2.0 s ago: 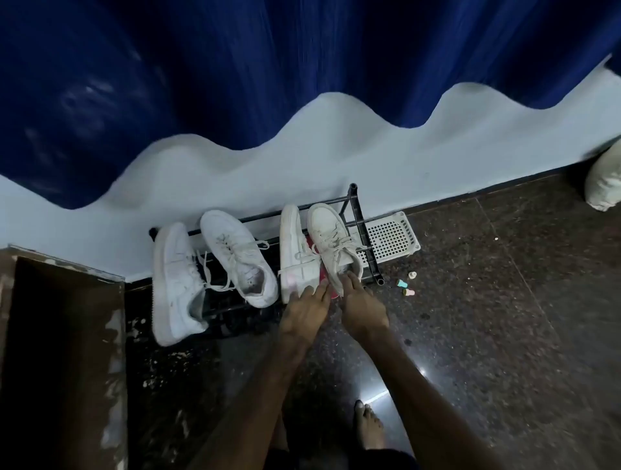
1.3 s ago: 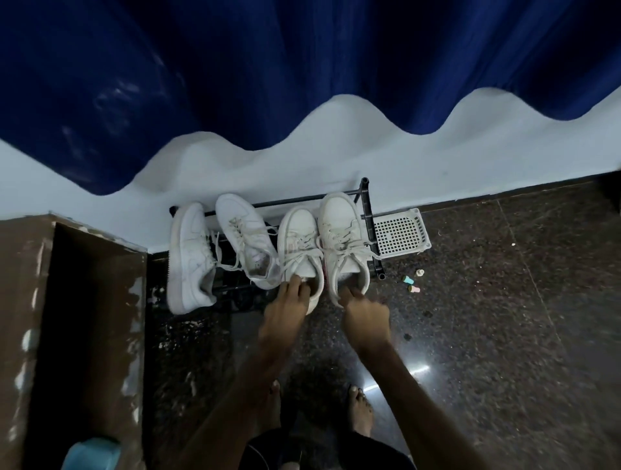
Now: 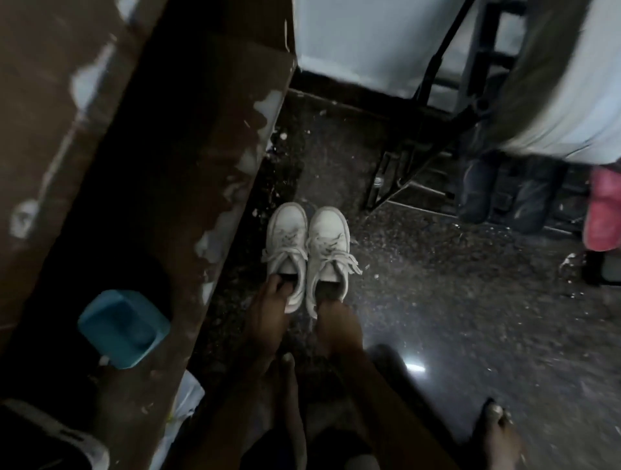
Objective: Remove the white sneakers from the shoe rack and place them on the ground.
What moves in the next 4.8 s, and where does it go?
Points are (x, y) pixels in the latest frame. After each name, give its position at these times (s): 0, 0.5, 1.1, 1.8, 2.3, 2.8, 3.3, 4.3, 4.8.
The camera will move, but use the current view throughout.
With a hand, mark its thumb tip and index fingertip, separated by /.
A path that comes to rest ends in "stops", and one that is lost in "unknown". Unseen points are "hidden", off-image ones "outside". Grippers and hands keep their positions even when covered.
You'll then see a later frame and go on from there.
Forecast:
off-white sneaker: (334, 241) (324, 242) (317, 243) stops
white sneaker: (572, 87) (572, 87) (572, 87) (540, 11) (360, 161) (349, 345) (376, 271) (380, 259) (377, 262)
white sneaker: hidden hidden outside outside (498, 163) (432, 325) (439, 278) (431, 272) (430, 293)

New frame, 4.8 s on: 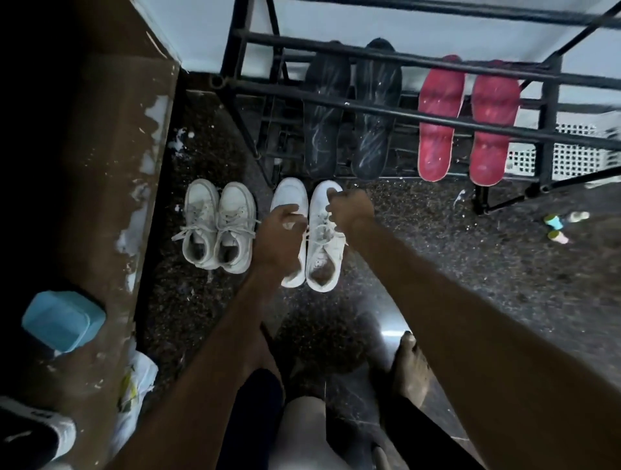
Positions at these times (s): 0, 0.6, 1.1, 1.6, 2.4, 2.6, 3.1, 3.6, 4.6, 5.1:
black slipper insole: (325, 111) (322, 126) (337, 214) (326, 151) (313, 145) (321, 184) (388, 265) (388, 251) (392, 260) (392, 260)
black slipper insole: (376, 109) (376, 109) (376, 109) (376, 109) (376, 109) (376, 109) (376, 109) (376, 109) (372, 186) (421, 259)
left hand: (304, 219)/(299, 209) (299, 194)/(306, 195) (324, 216)/(330, 214) (313, 155)/(320, 161) (294, 146)/(293, 146) (301, 189)/(302, 187) (371, 261)/(366, 263) (374, 240)/(376, 248) (345, 179)/(360, 183) (405, 237)/(412, 243)
right hand: (329, 192)/(328, 204) (327, 197)/(320, 197) (351, 286)/(349, 288) (347, 221)/(345, 223) (318, 189)/(321, 202) (332, 231)/(337, 243) (392, 301)/(400, 310) (395, 274)/(398, 271) (390, 236)/(385, 247) (431, 304)/(431, 321)

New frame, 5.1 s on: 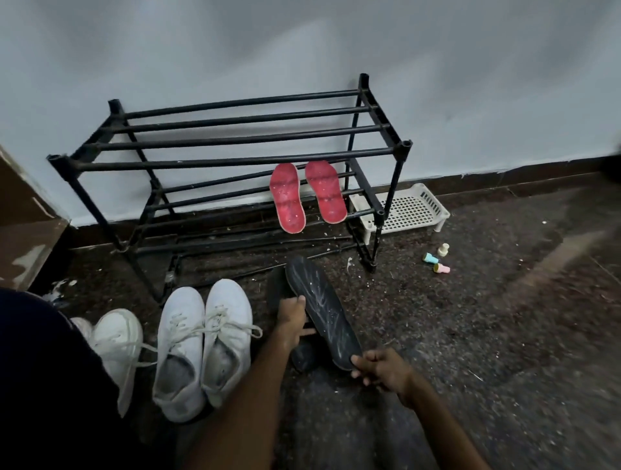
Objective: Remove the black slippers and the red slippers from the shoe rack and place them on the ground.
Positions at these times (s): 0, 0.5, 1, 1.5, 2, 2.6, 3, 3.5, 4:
red slipper insole: (287, 198) (287, 198) (287, 198) (288, 206) (325, 283) (376, 314) (373, 336) stops
red slipper insole: (326, 192) (326, 192) (326, 192) (326, 192) (326, 192) (326, 192) (326, 192) (327, 195) (341, 259)
left hand: (303, 298)/(314, 304) (313, 293)/(314, 298) (277, 252)/(283, 246) (266, 245)/(274, 241) (304, 272)/(311, 274) (352, 300)/(350, 310) (345, 279)/(348, 270) (287, 251)/(293, 244) (312, 246)/(324, 250)
right hand: (353, 356)/(359, 376) (349, 343)/(352, 358) (314, 259)/(311, 279) (291, 232)/(293, 243) (351, 322)/(356, 334) (395, 345)/(401, 362) (387, 327)/(399, 339) (328, 217)/(327, 230) (366, 296)/(365, 303)

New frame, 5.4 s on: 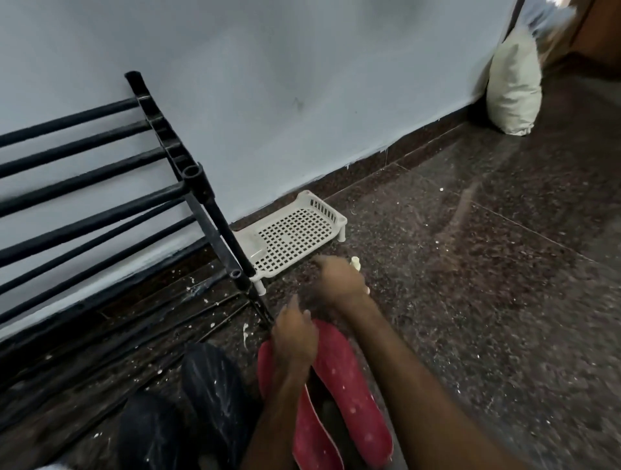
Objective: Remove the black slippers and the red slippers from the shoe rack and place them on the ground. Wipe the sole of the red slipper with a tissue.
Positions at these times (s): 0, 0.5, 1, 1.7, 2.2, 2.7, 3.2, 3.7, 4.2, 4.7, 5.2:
red slipper insole: (351, 392) (351, 392) (351, 392) (351, 392) (351, 392) (351, 392) (350, 387) (328, 359) (305, 419) (313, 402) (294, 401)
white tissue: (250, 242) (250, 242) (250, 242) (253, 246) (264, 241) (272, 245) (375, 390) (435, 426) outside outside outside
white perforated plastic tray: (289, 236) (301, 243) (310, 248) stops
left hand: (305, 311)/(297, 295) (303, 301)/(292, 286) (293, 326)/(302, 323) (290, 335)/(300, 332) (292, 334)/(302, 329) (299, 334)/(309, 330) (339, 366)/(311, 360) (320, 359)/(318, 351) (233, 400)/(298, 363) (229, 407)/(348, 346) (212, 403)/(327, 332)
right hand: (318, 277)/(313, 267) (307, 266)/(305, 266) (269, 250)/(271, 247) (270, 242)/(272, 243) (286, 236)/(278, 230) (284, 242)/(288, 236) (364, 386)/(374, 380) (400, 378)/(403, 374) outside outside/(391, 468) outside

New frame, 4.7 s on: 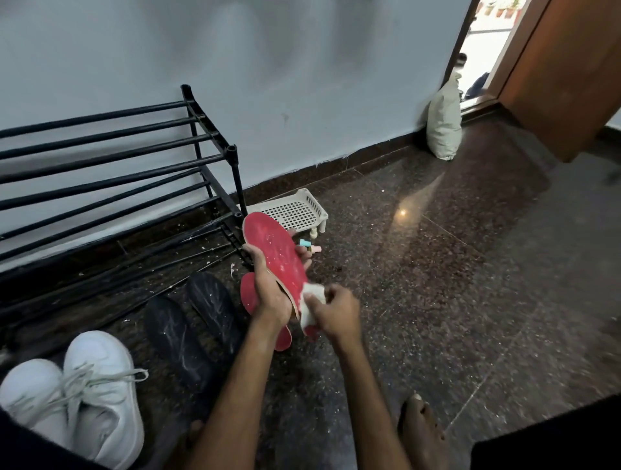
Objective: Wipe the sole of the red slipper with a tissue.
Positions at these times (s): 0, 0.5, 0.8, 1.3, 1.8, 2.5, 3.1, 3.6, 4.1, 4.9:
red slipper insole: (280, 266) (271, 268) (275, 275) (307, 297) (315, 310) (298, 294) (311, 295) (308, 293) (307, 289) (296, 289)
white tissue: (311, 304) (317, 319) (334, 272) (308, 276) (341, 277) (323, 292) (352, 261) (316, 245) (318, 233) (294, 249)
left hand: (248, 244)/(299, 237) (240, 244)/(290, 234) (241, 244)/(286, 241) (288, 254)/(325, 261) (298, 261)/(339, 275) (265, 251)/(316, 259) (286, 249)/(328, 258) (283, 244)/(325, 249) (283, 232)/(328, 239) (264, 232)/(315, 238)
right hand: (306, 299)/(314, 300) (311, 319)/(320, 321) (334, 267)/(338, 265) (305, 270)/(309, 265) (344, 266)/(349, 267) (323, 292)/(328, 288) (353, 251)/(355, 247) (321, 251)/(317, 243) (324, 236)/(320, 224) (297, 252)/(292, 241)

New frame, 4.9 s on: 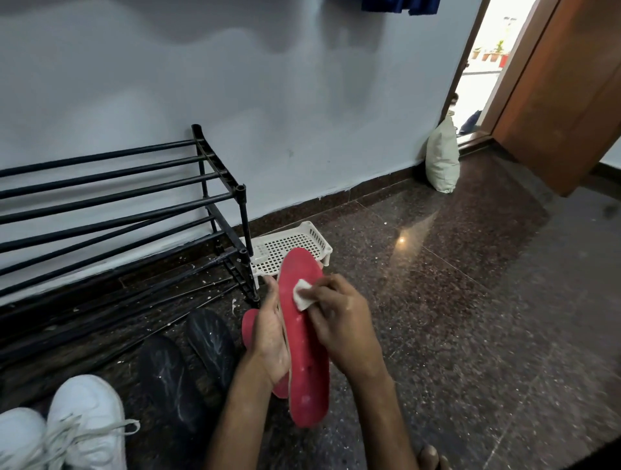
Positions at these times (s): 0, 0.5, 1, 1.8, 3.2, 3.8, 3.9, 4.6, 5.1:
red slipper insole: (305, 336) (303, 324) (310, 327) (316, 324) (299, 302) (291, 294) (296, 296) (306, 309) (301, 311)
white tissue: (304, 295) (321, 285) (306, 288) (332, 277) (316, 289) (285, 290) (311, 274) (344, 286) (332, 294)
left hand: (272, 275)/(325, 282) (266, 270)/(318, 271) (280, 274)/(332, 281) (280, 276)/(328, 276) (250, 259)/(300, 243) (249, 262)/(303, 256) (261, 262)/(314, 259) (263, 266)/(302, 257) (263, 269)/(319, 269)
right hand: (307, 297)/(301, 286) (322, 276)/(321, 270) (309, 286)/(308, 283) (333, 278)/(331, 267) (322, 294)/(315, 285) (292, 290)/(284, 284) (310, 277)/(304, 269) (345, 281)/(338, 274) (317, 295)/(323, 283)

